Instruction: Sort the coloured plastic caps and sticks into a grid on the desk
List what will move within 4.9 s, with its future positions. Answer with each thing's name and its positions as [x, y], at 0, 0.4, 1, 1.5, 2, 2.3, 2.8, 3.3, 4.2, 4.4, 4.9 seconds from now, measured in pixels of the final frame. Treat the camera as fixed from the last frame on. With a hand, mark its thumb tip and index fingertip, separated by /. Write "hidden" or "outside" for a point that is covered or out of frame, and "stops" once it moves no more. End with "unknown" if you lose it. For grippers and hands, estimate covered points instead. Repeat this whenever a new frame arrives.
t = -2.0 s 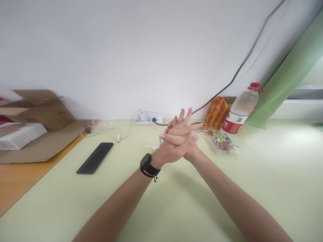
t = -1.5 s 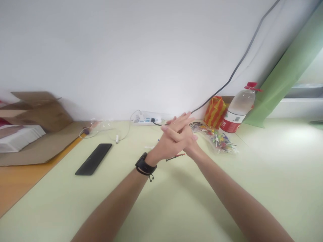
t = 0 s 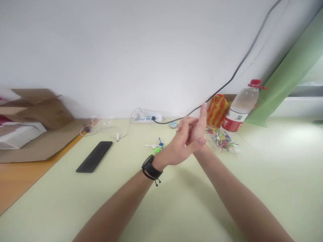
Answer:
red plastic cap: hidden hidden [175, 146] [175, 145] [169, 135] [166, 133] [165, 133] [170, 131] stops
red plastic stick: [177, 154] [177, 154] [177, 154] [177, 154] [177, 154] [176, 154] [178, 141] [173, 131] hidden hidden hidden
left hand: [207, 139]/[204, 122] [195, 135]/[192, 111] [173, 133]/[174, 121] [177, 148]/[176, 150] [174, 137]/[174, 136] [169, 136]/[169, 133] [168, 137]/[170, 133] [174, 135]/[177, 133] [175, 135]/[178, 134] [175, 136]/[177, 133] [175, 135]/[175, 132]

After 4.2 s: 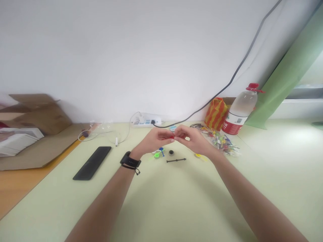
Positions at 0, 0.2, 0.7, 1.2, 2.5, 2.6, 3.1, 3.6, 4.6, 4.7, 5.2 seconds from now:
left hand: [175, 141]/[178, 139] [175, 141]/[177, 138] [175, 140]/[175, 137] [173, 138]/[175, 135] [171, 139]/[171, 136] [171, 138]/[172, 136] [169, 136]/[170, 135] [170, 137]/[172, 136] [169, 134]/[171, 133] [169, 134]/[171, 133] [172, 137]/[172, 135]
right hand: [177, 138]/[176, 139] [177, 139]/[177, 140] [177, 135]/[177, 135] [178, 132]/[178, 130] [172, 137]/[173, 135] [172, 137]/[172, 135] [179, 129]/[179, 142] [174, 135]/[175, 133] [181, 126]/[175, 138] [181, 126]/[184, 146] [172, 135]/[171, 134]

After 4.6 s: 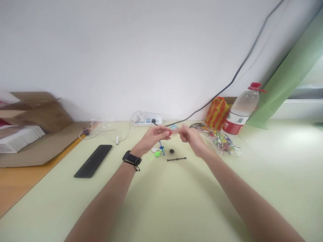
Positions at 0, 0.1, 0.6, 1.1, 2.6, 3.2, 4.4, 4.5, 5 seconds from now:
red plastic cap: [170, 132] [171, 133] [172, 135] [178, 139] hidden [191, 150] stops
red plastic stick: [172, 133] [172, 134] [173, 136] [180, 140] hidden [193, 151] stops
black plastic cap: [172, 151] [172, 151] [172, 151] [172, 151] hidden [172, 136] [173, 135] [173, 136] [176, 138]
black plastic stick: [177, 159] [177, 159] [177, 159] [177, 159] [178, 150] [176, 137] [178, 135] [177, 136] [175, 142]
left hand: [170, 133]/[172, 132] [171, 133]/[172, 132] [173, 135]/[174, 134] [176, 140]/[176, 139] [173, 135]/[172, 136] [172, 130]/[178, 135] [178, 139]/[178, 136] stops
right hand: [182, 125]/[177, 137] [182, 125]/[185, 145] [174, 134]/[173, 132] [178, 139]/[178, 136] [186, 153]/[185, 152] [177, 138]/[178, 143] [178, 134]/[178, 131] stops

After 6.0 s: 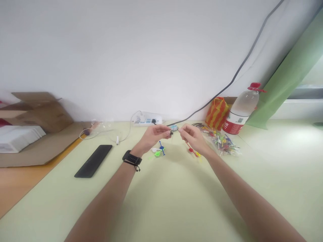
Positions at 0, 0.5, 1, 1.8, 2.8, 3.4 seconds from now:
right hand: [179, 129]/[184, 136] [176, 132]/[181, 134] [175, 134]/[179, 134] [180, 129]/[188, 146] [178, 129]/[178, 119] [176, 130]/[178, 130]

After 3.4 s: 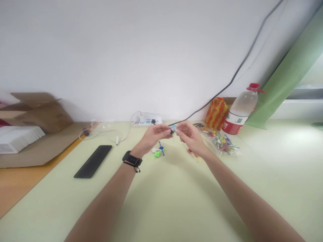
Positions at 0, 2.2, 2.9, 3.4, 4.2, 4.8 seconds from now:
red plastic cap: [190, 151] [190, 151] [190, 151] [190, 151] [171, 162] [170, 163]
red plastic stick: [192, 151] [192, 151] [192, 151] [192, 151] [169, 161] [169, 163]
black plastic cap: [172, 132] [171, 133] [172, 134] [172, 139] [166, 129] [170, 135]
black plastic stick: [174, 131] [173, 135] [174, 133] [174, 141] [168, 130] [171, 134]
yellow cap with stick: [197, 156] [197, 156] [197, 156] [197, 156] [175, 160] [178, 162]
left hand: [171, 132]/[172, 130] [171, 131]/[171, 132] [172, 133]/[172, 132] [173, 137]/[172, 137] [166, 130]/[164, 129] [170, 134]/[169, 130]

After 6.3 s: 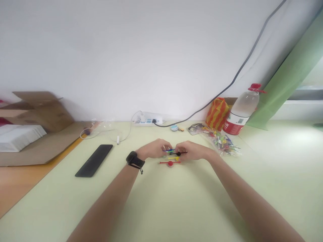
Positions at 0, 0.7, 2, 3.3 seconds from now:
red plastic cap: [170, 163] hidden [168, 155] hidden
red plastic stick: [170, 163] hidden [169, 155] hidden
blue cap with stick: [170, 150] [174, 152] [179, 153] [178, 154]
left hand: [166, 154]/[172, 151] [175, 160]/[174, 157] [169, 159]/[171, 153] [180, 161]/[177, 158]

